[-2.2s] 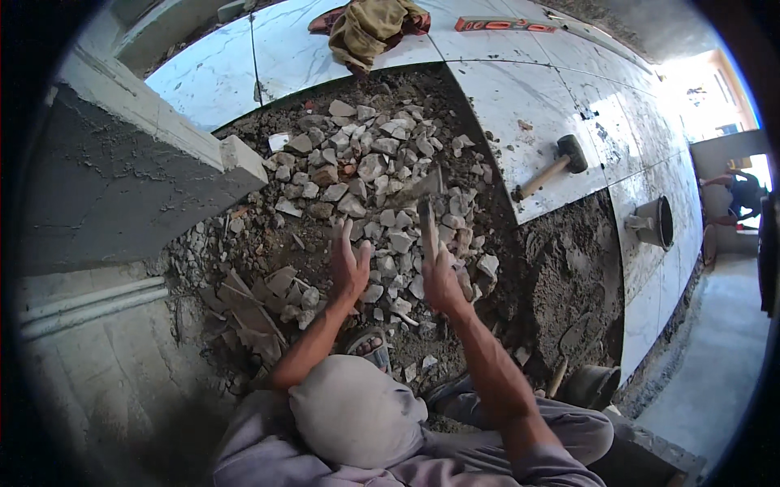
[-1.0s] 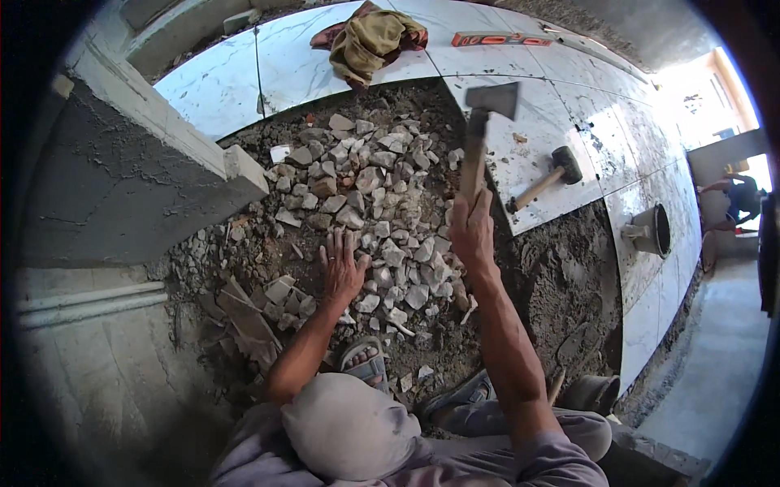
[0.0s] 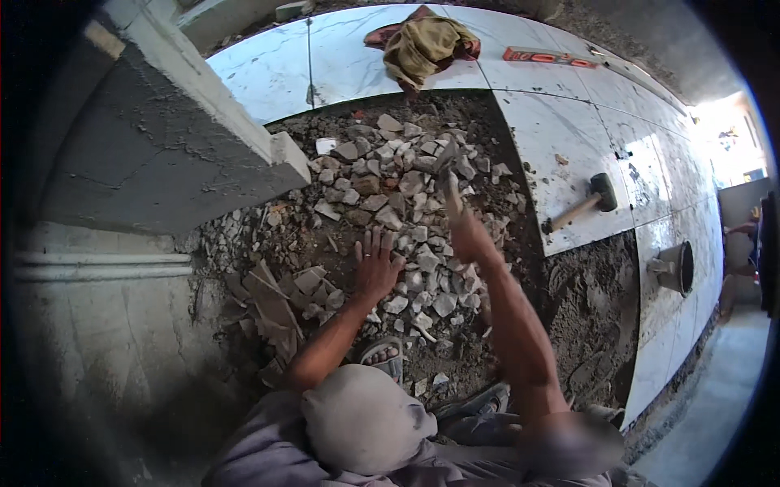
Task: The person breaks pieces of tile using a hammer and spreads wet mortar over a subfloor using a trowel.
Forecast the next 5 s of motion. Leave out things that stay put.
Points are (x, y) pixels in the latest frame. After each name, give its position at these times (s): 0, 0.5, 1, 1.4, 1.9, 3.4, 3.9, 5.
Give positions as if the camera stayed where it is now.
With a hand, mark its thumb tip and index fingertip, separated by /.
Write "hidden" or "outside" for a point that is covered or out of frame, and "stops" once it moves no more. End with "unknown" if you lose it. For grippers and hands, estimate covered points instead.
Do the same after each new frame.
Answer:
wooden-handled steel hammer: (452, 192) (408, 208) (424, 235) (434, 275) (457, 355) stops
whitish rubble chunk: hidden hidden hidden (335, 300) (335, 300) (338, 293) (328, 205) (328, 205)
left hand: (400, 260)/(388, 234) (353, 262)/(333, 248) (340, 300)/(323, 283) (309, 320)/(294, 306) (317, 301)/(298, 288) (348, 304)/(331, 290) (306, 220)/(291, 208) (300, 239)/(295, 235)
right hand: (450, 222)/(462, 221) (414, 244)/(419, 229) (425, 277)/(434, 269) (453, 318)/(459, 306) (488, 384)/(493, 371) (482, 374)/(487, 358) stops

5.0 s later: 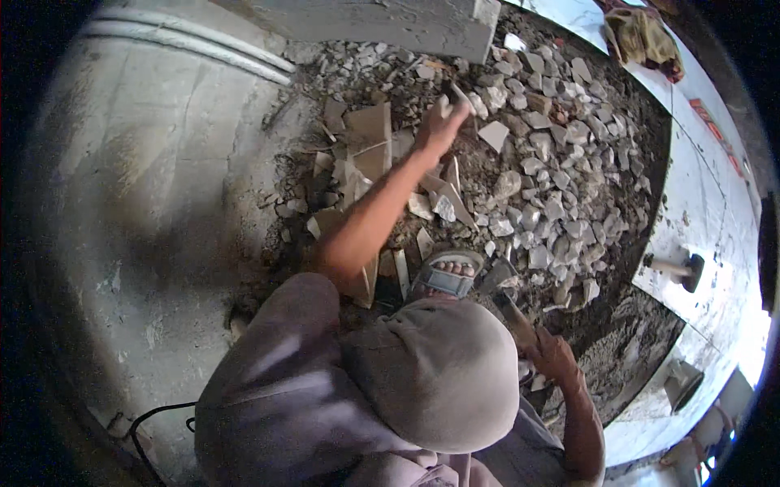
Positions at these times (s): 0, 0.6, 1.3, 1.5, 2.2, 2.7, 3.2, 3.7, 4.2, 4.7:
wooden-handled steel hammer: (512, 312) (511, 312) (510, 313) (509, 311) (509, 314) (508, 317) (511, 314) (510, 317) (560, 274) (681, 121)
long triangular tile shard: (451, 201) (453, 204) (464, 209) (468, 214) (521, 144) (627, 96) stops
angular beige tile shard: hidden (451, 173) (464, 187) (471, 198) (495, 165) (519, 166) stops
broad pale tile shard: hidden hidden hidden hidden hidden hidden hidden (474, 190) (639, 117) (639, 117)
left hand: (462, 105)/(449, 100) (450, 212)/(441, 159) (461, 209)/(460, 178) (465, 213)/(466, 185) (524, 132)/(511, 131) (542, 133)/(533, 105) (465, 219)/(467, 181) (478, 184)/(481, 163) (536, 138)/(536, 103) (502, 158)/(500, 128)
right hand: (528, 349)/(539, 338) (525, 345)/(537, 337) (521, 346)/(532, 342) (522, 346)/(532, 341) (519, 349)/(530, 342) (516, 353)/(526, 345) (525, 347)/(535, 341) (518, 354)/(528, 345) (552, 330)/(565, 318) (662, 148)/(682, 146)

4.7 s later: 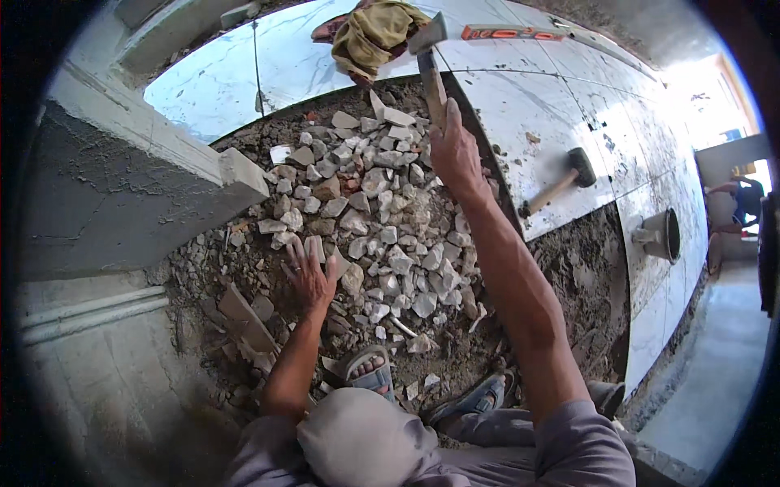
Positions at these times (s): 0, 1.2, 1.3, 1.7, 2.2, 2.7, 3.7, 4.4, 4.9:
wooden-handled steel hammer: (431, 83) (410, 113) (402, 121) (412, 133) (448, 126) (469, 158) (438, 164) (472, 179) (518, 387)
right hand: (433, 129)/(452, 102) (415, 148)/(420, 117) (418, 148)/(408, 118) (433, 160)/(424, 136) (460, 145)/(457, 123) (482, 186)/(485, 161) (454, 211)/(450, 178) (474, 217)/(477, 185) (525, 420)/(531, 412)

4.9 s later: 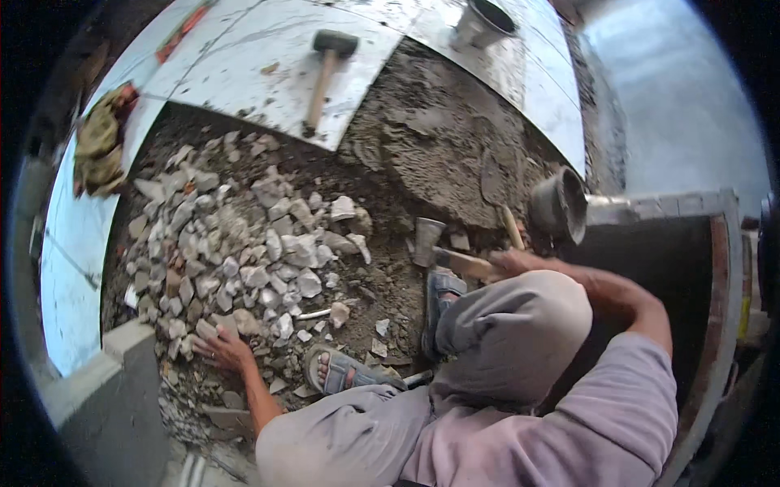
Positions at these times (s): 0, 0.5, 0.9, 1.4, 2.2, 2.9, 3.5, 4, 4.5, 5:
pointed trowel with wooden handle: (497, 192) (497, 192) (495, 177) (460, 110) (433, 108) (415, 157) (420, 82) (398, 149) (422, 169) (398, 122)
left hand: (219, 326)/(198, 327) (204, 329)/(183, 329) (267, 305)/(231, 280) (279, 299)/(237, 270) (293, 289)/(245, 262) stops
right hand: (493, 283)/(494, 270) (502, 279)/(507, 268) (493, 222)/(503, 210) (454, 137)/(461, 131) (429, 151)/(438, 143) (450, 165)/(456, 159) (438, 91)/(443, 97) (417, 160)/(425, 177) (455, 167)/(455, 150) (429, 126)/(431, 116)

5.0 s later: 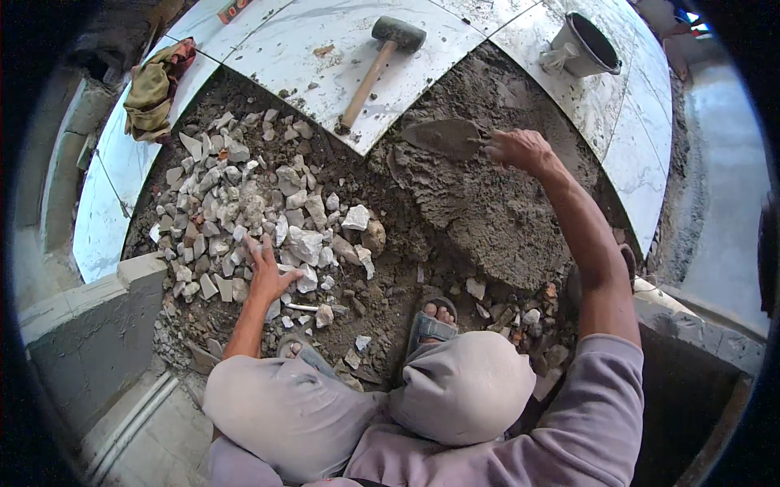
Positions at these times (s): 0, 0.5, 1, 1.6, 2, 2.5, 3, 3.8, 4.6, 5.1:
pointed trowel with wooden handle: (456, 139) (426, 176) (467, 119) (449, 158) (457, 204) (474, 163) (465, 274) (453, 240) (449, 260) (470, 274)
round brownish stone: (374, 236) (374, 236) (374, 236) (374, 236) (374, 236) (374, 236) (374, 236) (395, 212) (390, 220) (379, 233)
right hand: (489, 153)/(497, 142) (454, 184)/(467, 208) (491, 136)/(507, 137) (481, 178)/(493, 173) (500, 225)/(508, 209) (497, 197)/(511, 196) (482, 312)/(492, 306) (472, 280)/(481, 272) (470, 301)/(478, 291) (487, 319)/(497, 308)

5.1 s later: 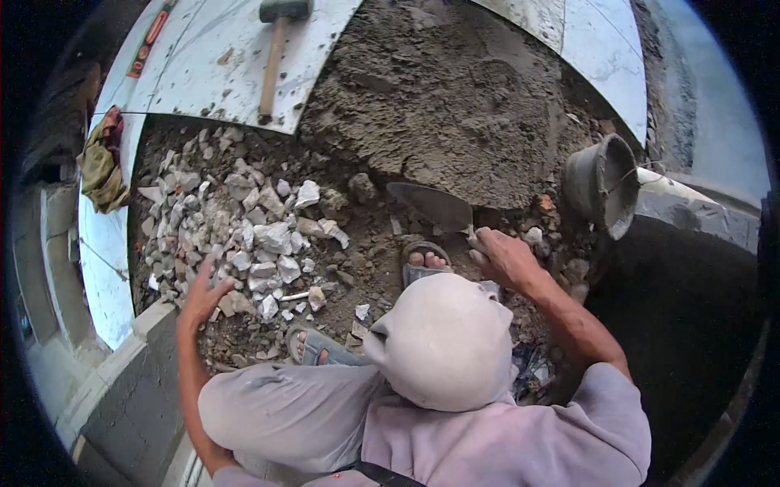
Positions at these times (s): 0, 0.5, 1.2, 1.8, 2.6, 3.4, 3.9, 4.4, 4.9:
pointed trowel with wooden handle: (445, 212) (461, 210) (364, 103) (379, 71) (378, 88) (453, 85) (421, 62) (448, 63) (405, 46)
left hand: (232, 281)/(214, 252) (273, 363)/(266, 288) (267, 394)/(241, 330) (266, 403)/(239, 339) (260, 390)/(242, 325) (168, 323)/(143, 208) (220, 148)/(248, 45) (193, 191)/(215, 69) (182, 219)/(200, 82)
right hand: (477, 254)/(486, 240) (459, 250)/(467, 245) (394, 144)/(399, 127) (417, 75)/(427, 67) (416, 88)/(425, 81) (443, 99)/(427, 109) (419, 82)/(414, 101) (448, 81)/(456, 92) (415, 67)/(422, 80)

